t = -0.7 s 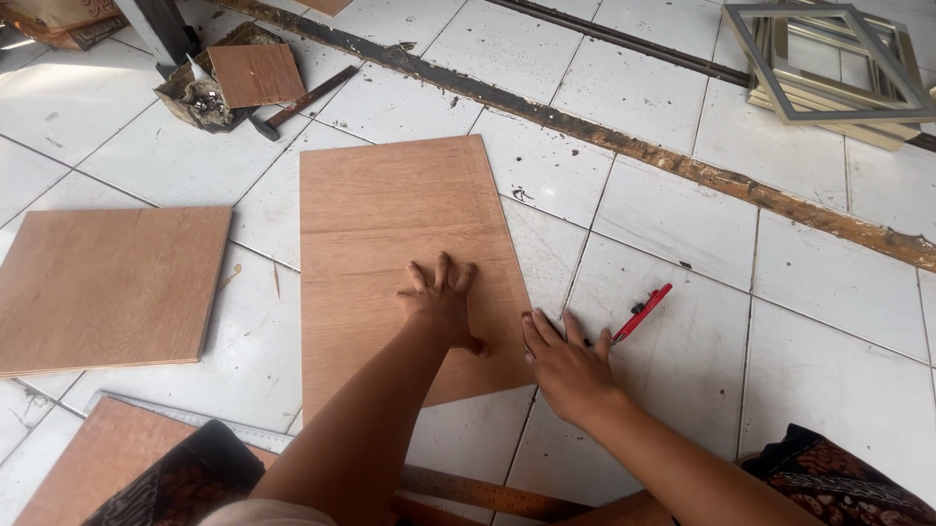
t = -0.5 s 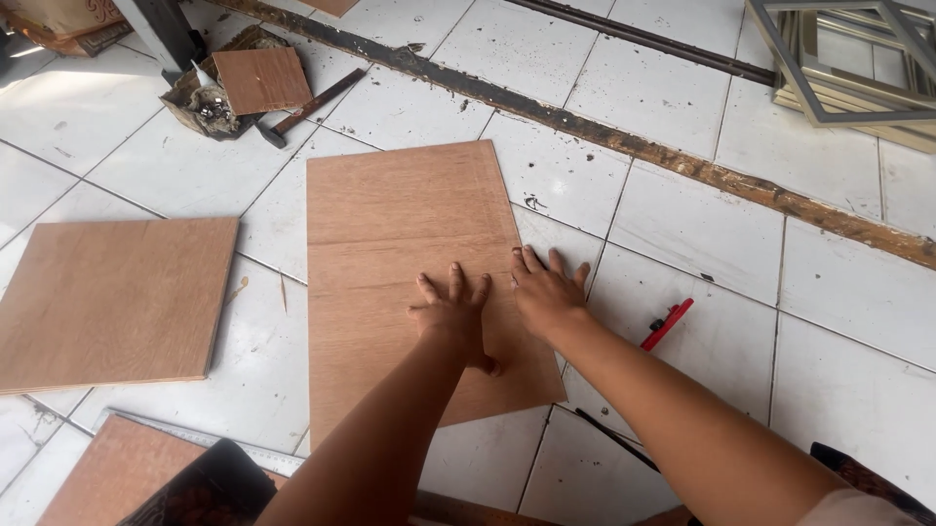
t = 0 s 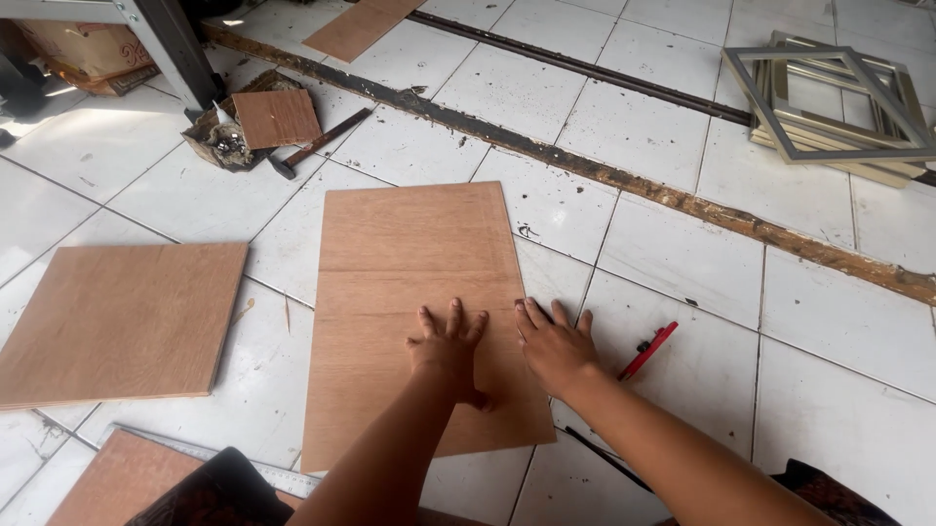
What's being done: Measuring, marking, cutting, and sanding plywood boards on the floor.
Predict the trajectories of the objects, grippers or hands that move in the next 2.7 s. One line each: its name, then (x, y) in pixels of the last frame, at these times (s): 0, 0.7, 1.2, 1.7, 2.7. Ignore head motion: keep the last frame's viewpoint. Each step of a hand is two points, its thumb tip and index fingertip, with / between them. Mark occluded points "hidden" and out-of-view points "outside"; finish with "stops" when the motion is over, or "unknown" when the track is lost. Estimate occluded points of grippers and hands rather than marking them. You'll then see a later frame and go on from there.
large thin plywood sheet: (418, 314) (430, 296) (424, 302) (432, 285) (419, 305)
small piece of sandpaper: (521, 310) (516, 239) (532, 319) (505, 187) (509, 264)
left hand: (483, 408)/(480, 312) (490, 371)/(482, 285) (493, 372)/(485, 286) (490, 354)/(494, 260) (490, 375)/(484, 278)
right hand: (520, 336)/(515, 307) (518, 263)/(516, 242) (534, 344)/(528, 316) (497, 206)/(502, 184) (511, 291)/(509, 265)

